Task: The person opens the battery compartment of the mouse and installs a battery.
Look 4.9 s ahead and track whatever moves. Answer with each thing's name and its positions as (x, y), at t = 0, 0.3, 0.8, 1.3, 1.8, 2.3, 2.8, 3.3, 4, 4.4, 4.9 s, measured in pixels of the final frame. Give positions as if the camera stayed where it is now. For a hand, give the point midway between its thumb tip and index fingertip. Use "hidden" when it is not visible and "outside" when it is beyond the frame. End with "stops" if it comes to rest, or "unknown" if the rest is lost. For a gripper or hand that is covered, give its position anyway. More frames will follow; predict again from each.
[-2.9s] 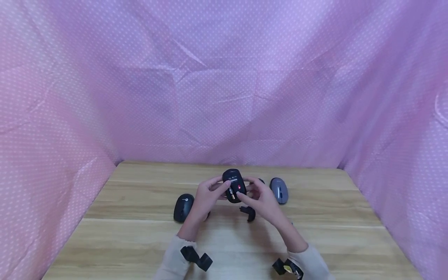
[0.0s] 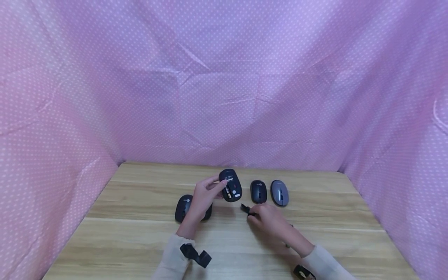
black curved battery cover: (249, 211) (247, 208) (250, 189) (239, 190) (234, 194) stops
right hand: (248, 220) (250, 215) (255, 192) (248, 191) (242, 195) (241, 194) (242, 192) (243, 190) (241, 186) (238, 190) (238, 191)

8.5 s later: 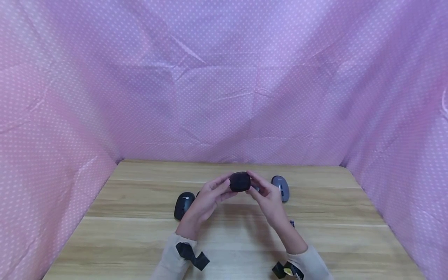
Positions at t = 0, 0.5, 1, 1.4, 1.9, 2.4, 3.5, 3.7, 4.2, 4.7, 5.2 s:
left hand: (230, 179) (229, 179) (229, 180) (231, 182) (236, 190) (235, 192) (236, 191) (236, 190) (236, 191) (235, 189) (220, 186)
right hand: (247, 181) (248, 181) (246, 185) (244, 190) (245, 192) (243, 193) (244, 193) (244, 193) (244, 193) (241, 191) (225, 192)

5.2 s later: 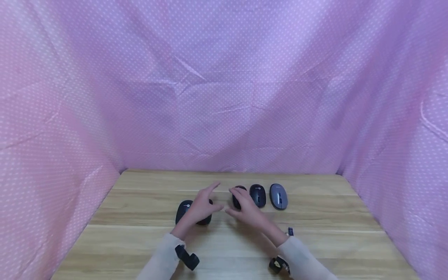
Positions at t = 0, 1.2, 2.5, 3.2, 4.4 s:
black wireless mouse with white logo: (204, 215) (204, 212) (220, 190) (229, 195) (231, 191)
left hand: (220, 195) (200, 216) (215, 191) (224, 183) (232, 186)
right hand: (225, 201) (203, 214) (222, 188) (229, 182) (233, 184)

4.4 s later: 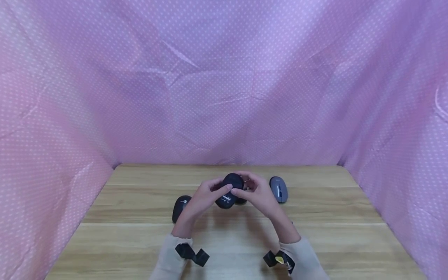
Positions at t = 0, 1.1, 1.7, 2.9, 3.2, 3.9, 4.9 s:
black wireless mouse with white logo: (230, 191) (231, 193) (231, 193) (239, 184) (239, 184) (237, 194) (233, 202)
black curved battery cover: (237, 180) (240, 187) (242, 187) (240, 171) (241, 171) (241, 179) (247, 177)
left hand: (231, 186) (233, 187) (236, 189) (236, 179) (236, 179) (234, 186) (235, 192)
right hand: (232, 184) (232, 191) (236, 194) (241, 173) (240, 172) (241, 180) (250, 178)

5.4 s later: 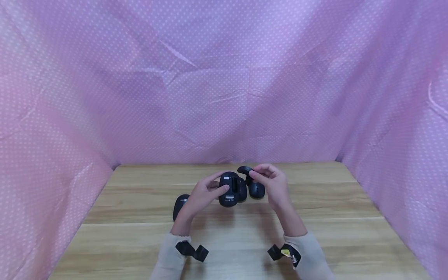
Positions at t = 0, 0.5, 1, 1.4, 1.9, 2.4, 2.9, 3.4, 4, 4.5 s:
black curved battery cover: (247, 173) (251, 188) (251, 213) (249, 219) stops
dark blue battery: (291, 224) (291, 224) (291, 224) (291, 224) (291, 224) (291, 224) (291, 224) (290, 225) (290, 224) (282, 202)
right hand: (251, 173) (249, 190) (252, 218) (253, 225) (253, 226) (262, 218) (281, 224) (289, 229) (288, 227) (280, 205)

